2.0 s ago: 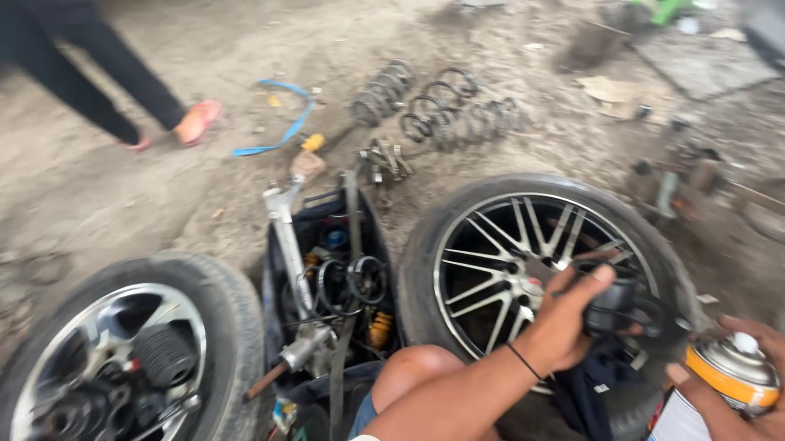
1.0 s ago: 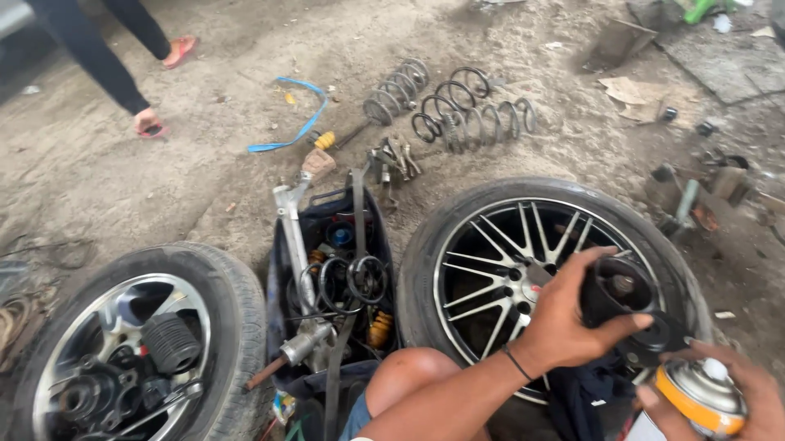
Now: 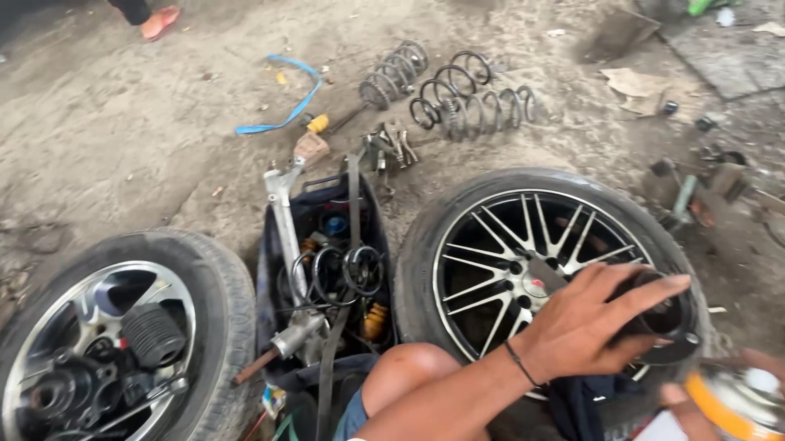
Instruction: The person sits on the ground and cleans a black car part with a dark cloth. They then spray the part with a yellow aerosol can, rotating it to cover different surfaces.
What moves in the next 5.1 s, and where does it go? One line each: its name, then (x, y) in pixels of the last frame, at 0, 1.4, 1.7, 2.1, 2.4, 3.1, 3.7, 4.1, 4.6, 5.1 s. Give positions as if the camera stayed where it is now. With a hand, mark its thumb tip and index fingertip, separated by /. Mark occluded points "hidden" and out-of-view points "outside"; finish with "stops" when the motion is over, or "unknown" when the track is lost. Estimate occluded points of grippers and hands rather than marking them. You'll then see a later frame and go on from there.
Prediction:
yellow and white aerosol can: (724, 410) (699, 424) (701, 426) (688, 437) (704, 425) (658, 412) (647, 411) (625, 401) (612, 396) (643, 414)
black cylindrical engine mount: (648, 309) (658, 313) (663, 316) (659, 317) (638, 297) (591, 277) (593, 269) (598, 271) (597, 271) (592, 275)
left hand: (658, 336)/(673, 282) (656, 341)/(686, 315) (654, 340)/(686, 320) (641, 330)/(678, 324) (655, 323)/(653, 295) (588, 250)/(568, 258) (583, 236)/(584, 242) (587, 239)/(593, 247) (595, 247)/(579, 248) (591, 247)/(581, 254)
right hand: (655, 387)/(710, 366) (667, 384)/(733, 354) (665, 385)/(723, 354) (652, 394)/(702, 354) (667, 384)/(731, 352) (625, 374)/(670, 337) (614, 375)/(655, 340) (588, 381)/(618, 338) (585, 384)/(603, 335) (610, 380)/(658, 341)

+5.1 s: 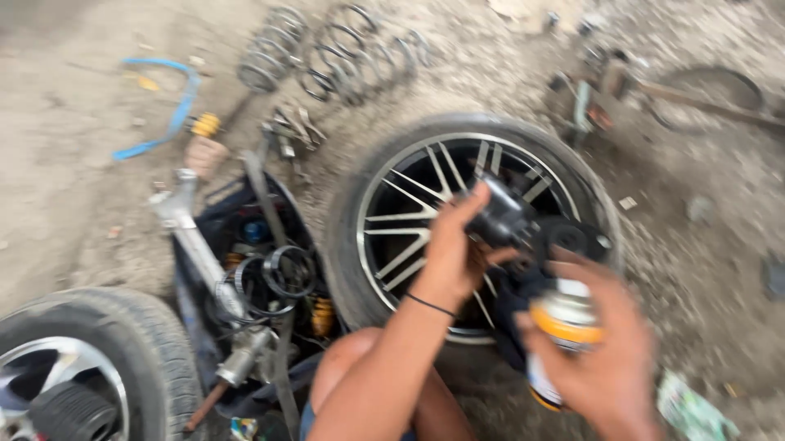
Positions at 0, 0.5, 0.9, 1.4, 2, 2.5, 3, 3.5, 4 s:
yellow and white aerosol can: (559, 341) (583, 334) (604, 317) (593, 294) (567, 306) (585, 313) (598, 325) (603, 326) (554, 325)
black cylindrical engine mount: (497, 216) (513, 230) (517, 231) (520, 234) (517, 225) (529, 229) (535, 228) (538, 226) (497, 218)
left hand: (487, 188)/(484, 197) (518, 206)/(503, 202) (526, 212)/(507, 202) (540, 228)/(520, 208) (546, 234)/(523, 206) (559, 244)/(538, 210) (557, 250)/(549, 213) (543, 246)/(545, 220) (486, 194)/(479, 198)
right hand: (527, 316)/(559, 267) (551, 304)/(588, 257) (563, 296)/(608, 252) (556, 301)/(586, 254) (528, 307)/(581, 245) (544, 300)/(596, 241) (566, 301)/(618, 251) (563, 307)/(608, 250) (523, 321)/(539, 263)

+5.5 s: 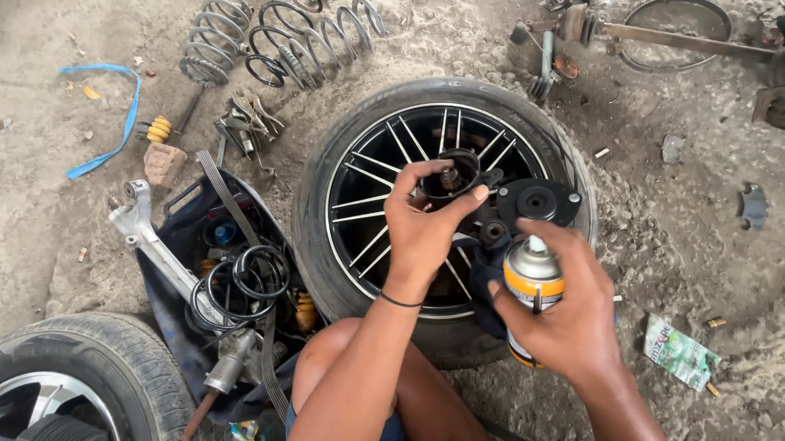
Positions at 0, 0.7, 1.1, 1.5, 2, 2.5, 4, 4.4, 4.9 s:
yellow and white aerosol can: (532, 298) (560, 292) (558, 299) (549, 301) (571, 289) (540, 294) (540, 303) (544, 305) (543, 286)
black cylindrical engine mount: (450, 179) (494, 194) (500, 201) (499, 202) (463, 179) (446, 198) (471, 207) (462, 211) (465, 202)
left hand: (481, 189)/(452, 168) (500, 218)/(502, 186) (507, 223)/(512, 206) (508, 221)/(509, 207) (490, 190)/(460, 168) (440, 175)/(424, 181) (443, 177)/(481, 183) (427, 173)/(488, 189) (431, 169)/(462, 181)
right hand: (498, 283)/(524, 223) (520, 278)/(567, 214) (517, 289)/(552, 228) (513, 291)/(544, 230) (531, 272)/(589, 209) (506, 281)/(532, 219) (506, 294)/(534, 235) (504, 289)/(557, 227) (500, 279)/(557, 220)

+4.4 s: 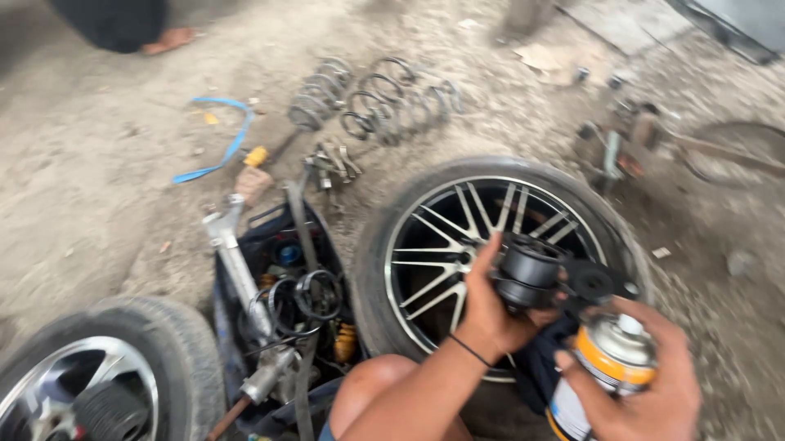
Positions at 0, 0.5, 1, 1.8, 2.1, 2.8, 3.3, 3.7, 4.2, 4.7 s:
yellow and white aerosol can: (604, 374) (602, 358) (604, 359) (583, 375) (563, 367) (580, 372) (579, 373) (606, 365) (597, 366) (588, 366)
black cylindrical engine mount: (527, 272) (531, 265) (538, 271) (517, 263) (519, 266) (528, 268) (524, 268) (516, 254) (527, 246) (524, 247)
left hand: (500, 232)/(555, 257) (504, 230)/(530, 246) (497, 242)/(527, 252) (481, 232)/(535, 250) (480, 230)/(536, 254) (500, 233)/(543, 249) (503, 242)/(537, 250) (490, 220)/(524, 231) (517, 231)/(525, 232) (515, 229)/(531, 228)
right hand: (564, 350)/(624, 302) (558, 342)/(622, 297) (563, 342)/(632, 290) (546, 356)/(604, 299) (529, 357)/(557, 299) (539, 358)/(581, 300) (543, 357)/(582, 300) (567, 347)/(632, 291) (558, 347)/(604, 288) (552, 346)/(596, 288)

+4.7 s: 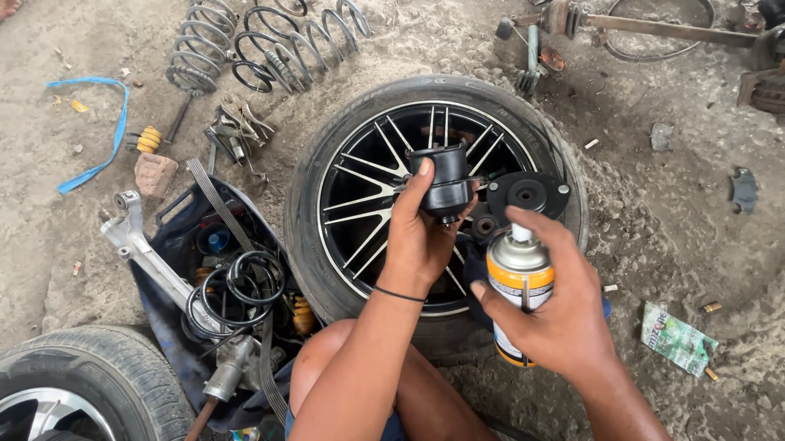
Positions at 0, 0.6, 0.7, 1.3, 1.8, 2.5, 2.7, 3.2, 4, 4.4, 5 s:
yellow and white aerosol can: (519, 295) (513, 295) (523, 291) (525, 284) (507, 281) (518, 279) (517, 280) (496, 293) (493, 290) (512, 282) (517, 277)
black cylindrical engine mount: (443, 181) (444, 181) (447, 180) (413, 165) (449, 186) (470, 190) (468, 189) (424, 200) (423, 208) stops
left hand: (427, 165)/(448, 159) (434, 166)/(449, 154) (447, 173)/(449, 158) (438, 170)/(396, 151) (467, 205)/(434, 164) (457, 224)/(466, 159) (462, 221)/(461, 158) (447, 213)/(415, 165) (443, 230)/(417, 187) (433, 229)/(414, 191) (431, 236)/(408, 193)
right hand: (482, 283)/(515, 212) (482, 285)/(502, 215) (486, 280)/(516, 208) (487, 272)/(521, 202) (479, 269)/(504, 203) (487, 271)/(510, 202) (487, 272)/(512, 201) (469, 282)/(487, 212) (468, 277)/(490, 206) (482, 267)/(510, 194) (490, 260)/(520, 190)

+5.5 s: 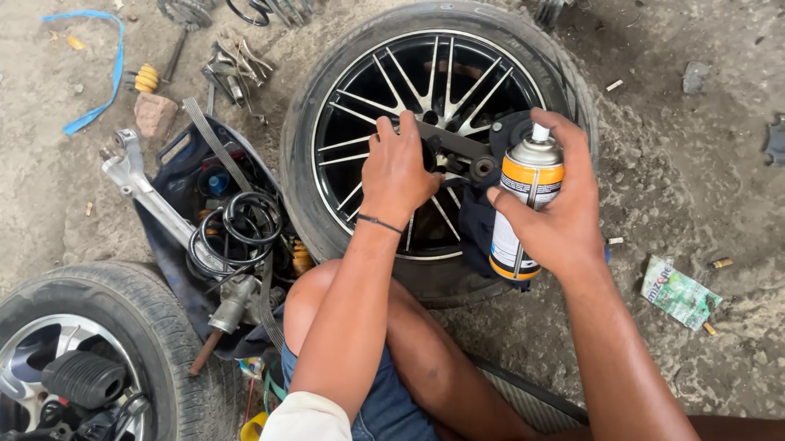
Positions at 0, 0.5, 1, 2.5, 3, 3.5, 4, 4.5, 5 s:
yellow and white aerosol can: (525, 208) (591, 192) (621, 181) (563, 208) (497, 223) (495, 235) (482, 225) (489, 223) (482, 223)
small black rubber bushing: (483, 168) (483, 168) hidden (450, 141) (435, 122) (428, 104) (444, 111) (449, 127) (452, 125)
left hand: (438, 180)/(406, 125) (472, 146)/(445, 104) (542, 187)/(536, 113) (494, 158)/(478, 129) (430, 102)/(445, 86) (420, 109)/(433, 71) (424, 96)/(422, 104) (435, 105)/(438, 108) (437, 107)/(452, 91)
right hand: (501, 188)/(541, 108) (554, 179)/(611, 92) (592, 166)/(654, 83) (529, 187)/(613, 110) (462, 207)/(502, 128) (475, 220)/(504, 145) (456, 216)/(487, 143) (457, 212)/(494, 139) (455, 210)/(483, 136)

